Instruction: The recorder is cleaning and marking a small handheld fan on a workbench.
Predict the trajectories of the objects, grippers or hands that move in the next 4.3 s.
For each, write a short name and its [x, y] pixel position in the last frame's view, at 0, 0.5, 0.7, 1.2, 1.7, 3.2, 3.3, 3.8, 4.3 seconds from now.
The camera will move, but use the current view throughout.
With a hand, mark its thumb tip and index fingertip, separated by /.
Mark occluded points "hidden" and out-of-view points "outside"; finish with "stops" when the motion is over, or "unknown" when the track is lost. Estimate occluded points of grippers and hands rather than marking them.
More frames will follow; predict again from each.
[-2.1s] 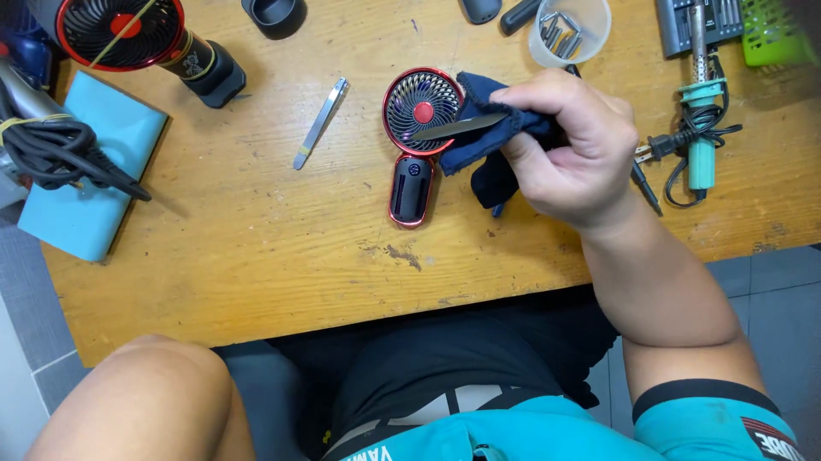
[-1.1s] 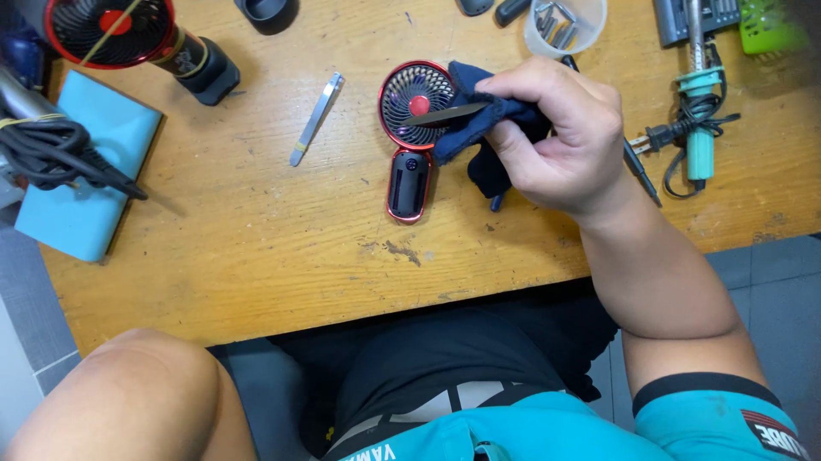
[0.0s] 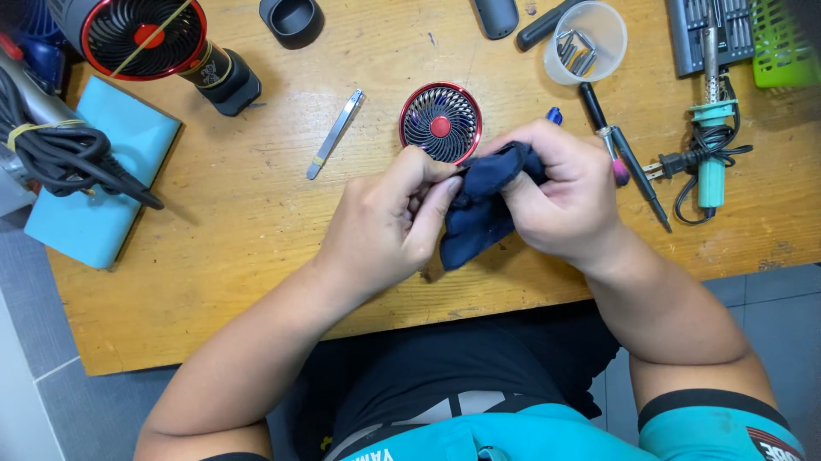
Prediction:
small red and black handheld fan: [437, 143] [437, 143] [437, 143] [437, 143] [437, 143] [448, 158] [448, 157] [457, 151] [460, 132]
dark blue cleaning cloth: [488, 199] [516, 166] [495, 180] [475, 191] [537, 194] [599, 142] stops
black handle cover with white logo: [464, 168] [469, 157] [444, 169] [435, 156] [424, 143] [440, 208] [439, 207] [449, 197] [456, 180]
left hand: [449, 185]/[448, 187] [444, 209]/[424, 164] [435, 185]/[420, 135] [446, 188]/[468, 140] [420, 145]/[443, 140] [409, 188]/[416, 207] [410, 189]/[417, 201] [443, 204]/[431, 176] [454, 189]/[444, 133]
right hand: [489, 165]/[485, 157] [528, 131]/[524, 121] [482, 177]/[479, 139] [479, 199]/[452, 167] [554, 185]/[551, 218] [429, 249]/[447, 169] [430, 244]/[440, 183] [444, 230]/[456, 178] [476, 188]/[479, 118]

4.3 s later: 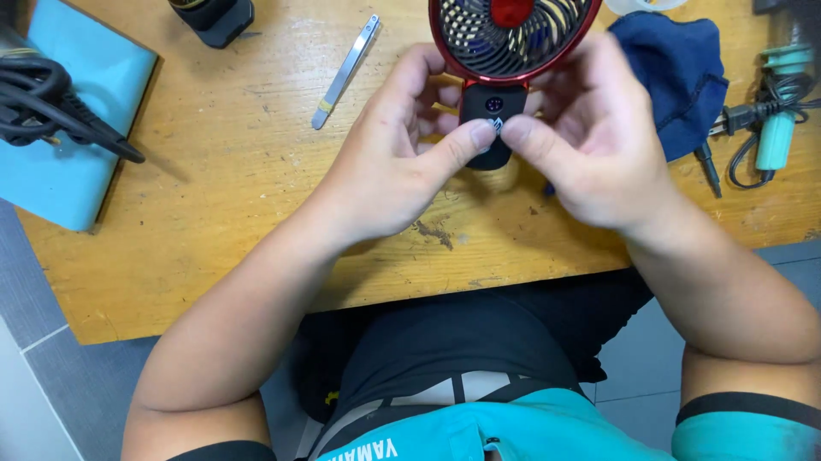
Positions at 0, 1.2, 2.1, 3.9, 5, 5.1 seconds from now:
small red and black handheld fan: [503, 61] [517, 17] [470, 14] [471, 67] stops
dark blue cleaning cloth: [673, 77] [673, 77] [666, 49] hidden [511, 157] [541, 129]
black handle cover with white logo: [489, 125] [492, 91] hidden [434, 158] stops
left hand: [486, 136]/[480, 62] [469, 129]/[478, 39] [459, 97]/[500, 57] [486, 117]/[423, 44] [471, 183]/[509, 139] [475, 195]/[508, 136]
right hand: [510, 136]/[525, 44] [480, 146]/[474, 102] [639, 88]/outside unknown

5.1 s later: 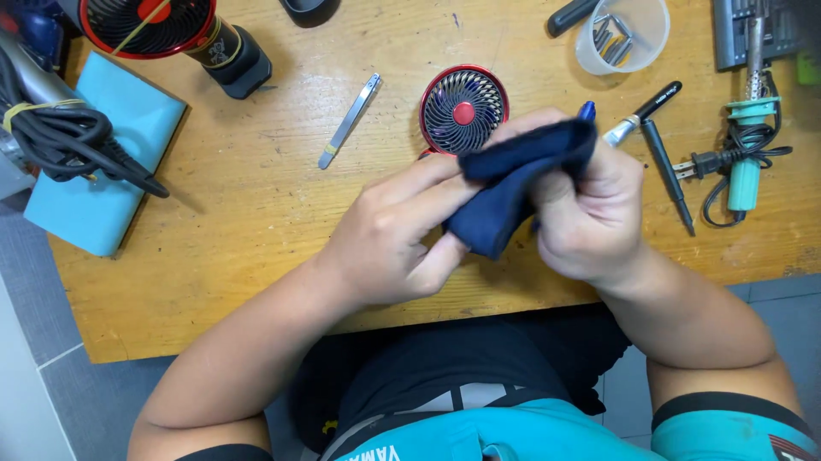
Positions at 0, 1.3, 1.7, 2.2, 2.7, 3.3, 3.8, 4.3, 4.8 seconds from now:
dark blue cleaning cloth: [513, 179] [485, 203] [481, 202] [491, 192] [533, 177] [485, 188] [493, 209] [487, 199] [632, 143]
plain black handle cover: hidden hidden hidden [432, 159] [495, 134] hidden hidden [463, 144] [491, 153]
left hand: [466, 230]/[491, 183] [479, 218]/[465, 122] [450, 177]/[455, 156] [449, 181]/[465, 140] [432, 180]/[452, 131] [446, 196]/[463, 138] [458, 208]/[494, 173] [450, 168]/[459, 149] [453, 158]/[446, 160]
right hand: [527, 164]/[498, 155] [492, 198]/[473, 168] [506, 172]/[489, 157] [505, 161]/[510, 153] [545, 138]/[530, 171] [514, 180]/[513, 161] [500, 190]/[490, 200] [512, 192]/[514, 191] [590, 156]/[629, 95]

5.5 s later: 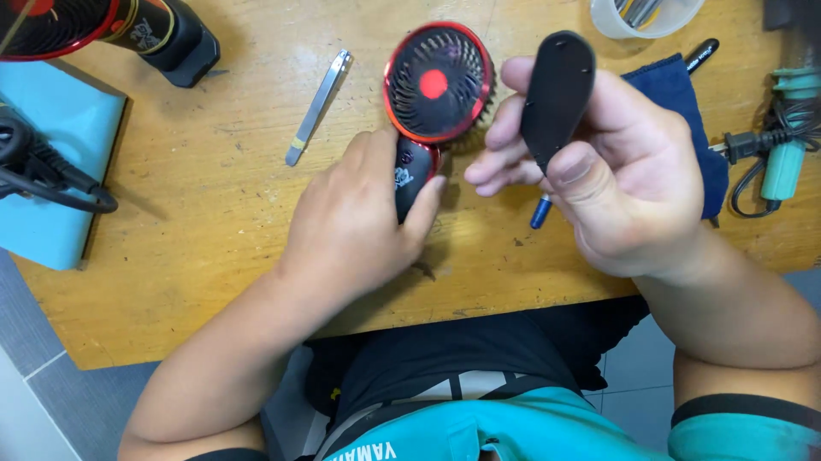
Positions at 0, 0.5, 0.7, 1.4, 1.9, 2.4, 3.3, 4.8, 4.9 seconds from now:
small red and black handheld fan: [427, 118] [388, 99] [388, 97] [378, 143] [346, 118] [335, 104] [371, 96] [388, 54] [392, 50]
dark blue cleaning cloth: [673, 115] [673, 115] [673, 115] [673, 115] [673, 115] [629, 124] [683, 71] outside outside
black handle cover with white logo: [409, 177] hidden hidden hidden [410, 171] [369, 176] [385, 145] [403, 104] [407, 100]
plain black handle cover: [558, 100] [472, 146] [471, 142] [462, 188] hidden hidden hidden hidden hidden
pink-bristled brush with black handle: [699, 56] [699, 56] [699, 56] [699, 56] [699, 56] [699, 56] [699, 56] [522, 130] [474, 137]
left hand: [435, 177]/[405, 143] [447, 191]/[458, 124] [452, 191]/[463, 123] [454, 209]/[477, 133] [411, 160]/[416, 120] [399, 135]/[398, 141] [415, 158]/[427, 106] [355, 63]/[433, 52] [358, 56]/[434, 45]
right hand: [560, 165]/[518, 70] [464, 192]/[502, 116] [457, 191]/[487, 123] [455, 222]/[459, 194] [415, 216]/[433, 153] [600, 154]/[652, 81] [667, 117]/[672, 51] [531, 131]/[538, 103] [486, 128]/[487, 101]

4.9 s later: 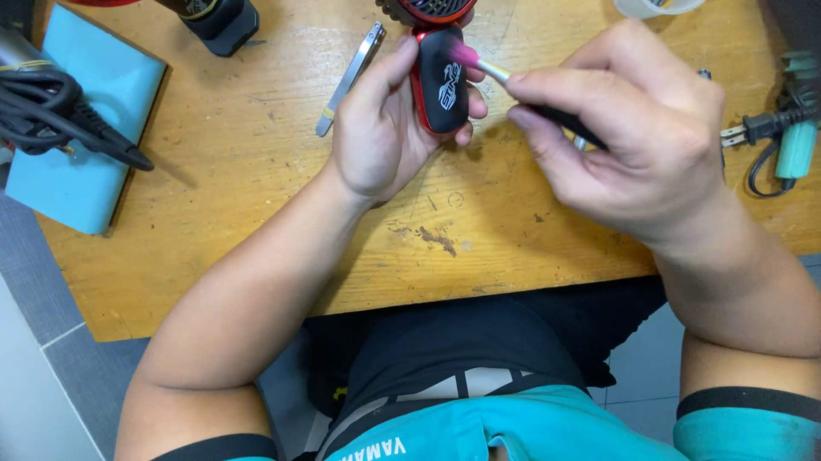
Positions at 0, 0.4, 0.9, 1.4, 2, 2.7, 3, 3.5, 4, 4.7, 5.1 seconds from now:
small red and black handheld fan: [439, 32] [455, 13] outside outside outside outside outside outside outside outside outside
black handle cover with white logo: [445, 83] [476, 65] [491, 88] [488, 77] [481, 55] [472, 59] [470, 58] [461, 65] [480, 65] [457, 71] [467, 89]
pink-bristled brush with black handle: [523, 92] [546, 123] [597, 59] [613, 29] [599, 27] [594, 46] [604, 51] [597, 79] [531, 137] [579, 112] [595, 55]
left hand: [403, 43]/[470, 35] [450, 63]/[474, 7] [461, 75]/[478, 17] [453, 75]/[472, 28] [437, 47]/[470, 18] [435, 31]/[474, 8] [428, 44]/[468, 21] [424, 39]/[471, 18] [436, 45]/[479, 22] [414, 32]/[475, 17] [425, 46]/[489, 34]
right hand: [519, 106]/[523, 78] [537, 158]/[554, 110] [614, 71]/[626, 33] [628, 27]/[637, 11] [592, 42]/[591, 14] [592, 58]/[582, 32] [599, 77]/[585, 56] [586, 100]/[569, 78] [529, 155]/[512, 120] [569, 111]/[564, 91] [588, 85]/[592, 47]

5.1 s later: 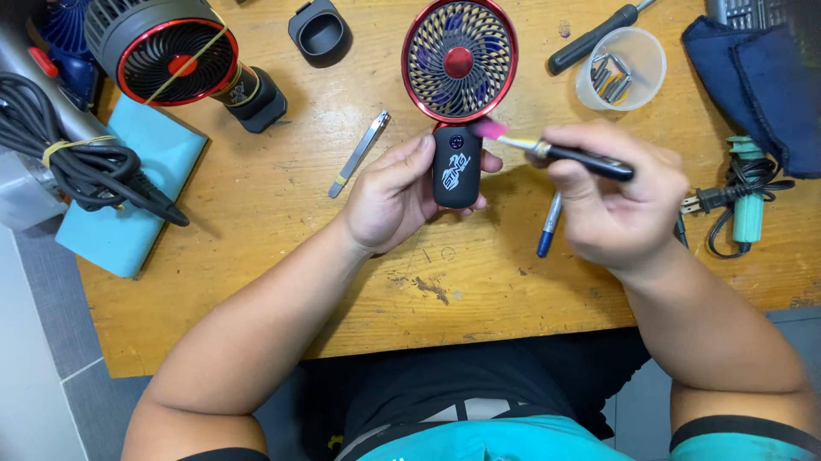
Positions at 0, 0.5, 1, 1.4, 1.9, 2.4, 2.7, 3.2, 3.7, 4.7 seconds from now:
small red and black handheld fan: [458, 102] [464, 106] [447, 97] [454, 103] [456, 109] [460, 125] [455, 120] [445, 113] [452, 124] [429, 116]
black handle cover with white logo: [457, 166] [470, 167] [464, 149] [463, 162] [453, 168] [428, 159] hidden hidden hidden hidden
plain black handle cover: hidden hidden hidden hidden hidden hidden [444, 181] [443, 165] [445, 175] [438, 162]
pink-bristled brush with black handle: [549, 150] [548, 171] [506, 211] [521, 211] [523, 191] [539, 183] [541, 175] [484, 237] [521, 190] [479, 235]
left hand: [423, 136]/[474, 126] [441, 154]/[472, 126] [434, 146]/[461, 114] [433, 150]/[468, 123] [426, 149]/[465, 120] [442, 163]/[458, 122] [442, 157]/[456, 141] [410, 137]/[472, 132] [418, 140]/[476, 146] [403, 128]/[464, 128]
right hand: [547, 169]/[548, 142] [530, 181]/[537, 160] [497, 217]/[502, 201] [511, 210]/[517, 198] [520, 188]/[526, 172] [518, 212]/[527, 176] [516, 205]/[526, 170] [483, 240]/[480, 223] [514, 204]/[518, 183] [469, 246]/[469, 224]

